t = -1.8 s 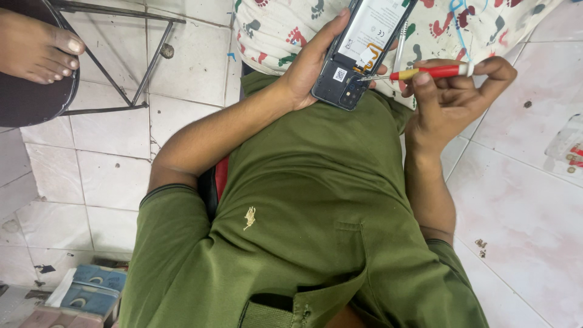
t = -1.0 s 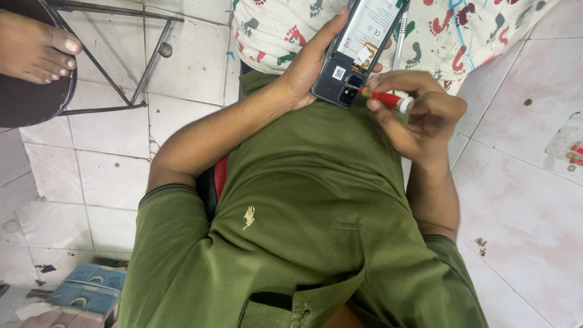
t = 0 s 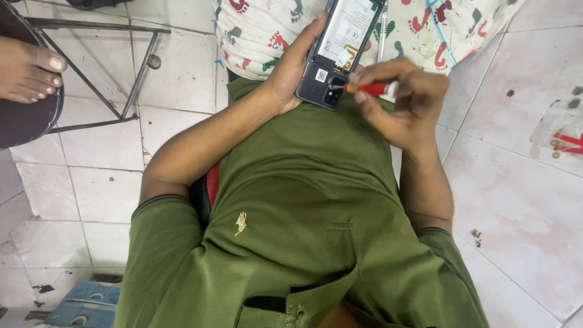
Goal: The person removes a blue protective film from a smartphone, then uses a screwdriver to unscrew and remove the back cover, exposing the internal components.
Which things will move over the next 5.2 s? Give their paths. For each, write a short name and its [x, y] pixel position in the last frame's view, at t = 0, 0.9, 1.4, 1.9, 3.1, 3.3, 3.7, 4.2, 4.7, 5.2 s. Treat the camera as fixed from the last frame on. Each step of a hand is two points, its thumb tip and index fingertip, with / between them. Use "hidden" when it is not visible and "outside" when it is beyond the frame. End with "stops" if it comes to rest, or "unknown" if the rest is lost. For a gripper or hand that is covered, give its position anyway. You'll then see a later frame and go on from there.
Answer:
red and yellow screwdriver: [366, 87] [361, 78] [366, 78] [373, 61] [394, 64] [391, 65] [365, 93] [367, 89] [369, 87] [373, 83]
left hand: [319, 14]/[367, 40] [316, 13]/[360, 26] [318, 14]/[361, 29] [318, 14]/[362, 25] [316, 16]/[364, 22] [316, 16]/[364, 24] [319, 14]/[365, 28] [325, 11]/[371, 40] [320, 15]/[365, 30] [322, 15]/[367, 31]
right hand: [360, 98]/[398, 95] [352, 91]/[386, 90] [347, 87]/[399, 78] [369, 47]/[422, 18] [384, 54]/[447, 46] [375, 63]/[436, 58] [360, 96]/[395, 97] [363, 93]/[395, 97] [360, 85]/[402, 86] [365, 89]/[409, 84]

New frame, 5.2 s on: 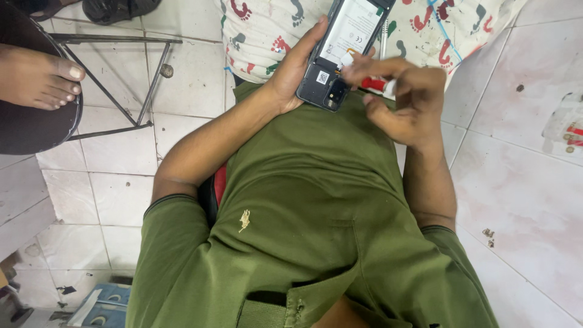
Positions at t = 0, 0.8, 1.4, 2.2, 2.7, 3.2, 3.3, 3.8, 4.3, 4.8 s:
opened dark smartphone: [345, 47] [341, 47] [338, 46] [337, 48] [330, 47] [334, 50] [332, 50] [331, 47] [338, 53] [336, 51]
red and yellow screwdriver: [370, 83] [380, 58] [405, 69] [431, 92] [384, 72] [397, 57] [386, 69] [365, 68] [435, 42] [526, 97]
left hand: [319, 19]/[363, 33] [313, 17]/[362, 28] [310, 15]/[361, 22] [308, 16]/[359, 21] [295, 16]/[350, 18] [301, 19]/[353, 22] [301, 18]/[352, 20] [304, 16]/[352, 20] [309, 20]/[361, 23] [308, 19]/[357, 20]
right hand: [362, 89]/[404, 83] [383, 46]/[426, 32] [407, 61]/[462, 56] [424, 90]/[481, 108] [351, 98]/[356, 79] [364, 78]/[370, 72] [356, 89]/[362, 78] [349, 88]/[356, 81] [421, 64]/[418, 61] [577, 104]/[534, 91]

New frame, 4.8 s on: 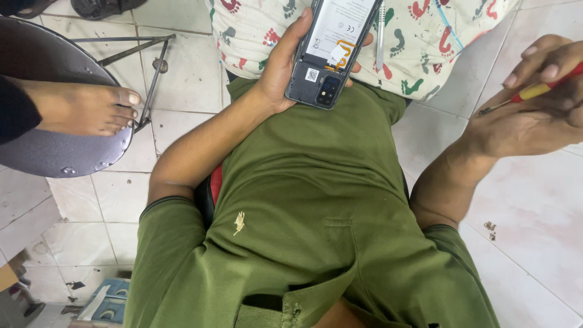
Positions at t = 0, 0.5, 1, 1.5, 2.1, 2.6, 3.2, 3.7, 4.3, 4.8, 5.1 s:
red and yellow screwdriver: [537, 90] [456, 50] [388, 80] [370, 104] [369, 89] [369, 83] [367, 99] [375, 83] [377, 60] [375, 63] [386, 67]
right hand: outside/[546, 83] [455, 40]/outside [374, 80]/[432, 72] [342, 104]/[400, 107] [362, 100]/[403, 93] [361, 96]/[400, 87] [359, 100]/[397, 93] [376, 85]/[426, 65] [383, 51]/[415, 28] [379, 38]/[414, 16] [389, 51]/[433, 31]

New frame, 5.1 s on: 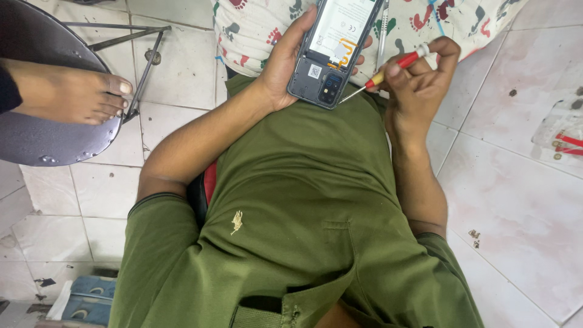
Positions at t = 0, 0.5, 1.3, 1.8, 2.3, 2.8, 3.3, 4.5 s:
red and yellow screwdriver: [387, 72] [375, 104] [362, 109] [358, 114] [369, 101] [368, 103] [367, 103] [374, 77]
right hand: [391, 56]/[433, 40] [365, 107]/[411, 106] [352, 122]/[393, 121] [348, 117]/[386, 116] [356, 111]/[396, 104] [355, 115]/[394, 115] [355, 115]/[398, 109] [380, 77]/[414, 52]

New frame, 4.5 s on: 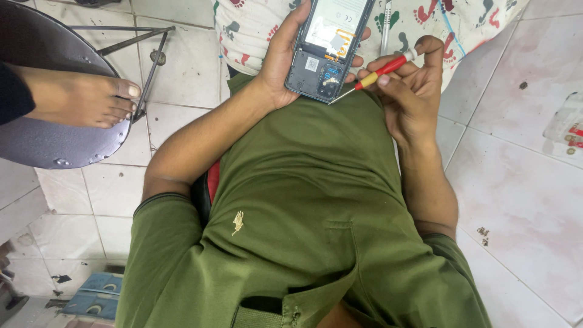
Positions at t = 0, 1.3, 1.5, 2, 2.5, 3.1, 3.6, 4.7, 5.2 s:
red and yellow screwdriver: [377, 74] [382, 99] [381, 99] [366, 103] [369, 101] [374, 93] [374, 70] [377, 70] [446, 54]
left hand: [302, 1]/[356, 12] [303, 1]/[357, 11] [303, 3]/[357, 11] [306, 4]/[357, 15] [306, 4]/[356, 15] [303, 1]/[354, 10] [302, 0]/[355, 8] outside/[356, 12] [300, 20]/[360, 28]
right hand: [383, 74]/[419, 47] [379, 103]/[425, 98] [379, 103]/[425, 99] [356, 110]/[394, 108] [356, 110]/[401, 103] [374, 93]/[421, 79] [378, 66]/[412, 44] [385, 68]/[420, 43] [448, 55]/[513, 35]

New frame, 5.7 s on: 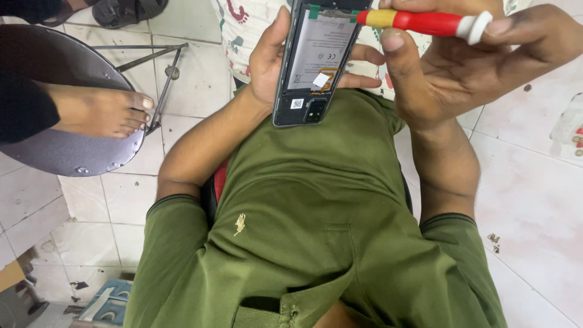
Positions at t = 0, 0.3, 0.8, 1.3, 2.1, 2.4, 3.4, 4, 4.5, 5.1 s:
opened dark smartphone: [317, 53] [328, 58] [329, 62] [330, 63] [334, 65] [335, 63] [339, 65] [341, 64] [345, 63] [350, 64]
red and yellow screwdriver: [408, 20] [391, 10] [369, 26] [361, 28] [361, 18] outside outside outside outside [492, 22]
left hand: outside [288, 6]/outside [294, 2]/[352, 23] [302, 7]/[354, 27] [308, 5]/[361, 21] [310, 5]/[357, 14] [309, 3]/[368, 3] [331, 56]/[353, 0] [339, 41]/[357, 20] [335, 52]/[353, 12]
right hand: [398, 35]/[495, 25] [381, 27]/[476, 23] [354, 30]/[429, 34] [343, 46]/[411, 24] [369, 24]/outside [364, 21]/outside outside outside outside [493, 25]/outside

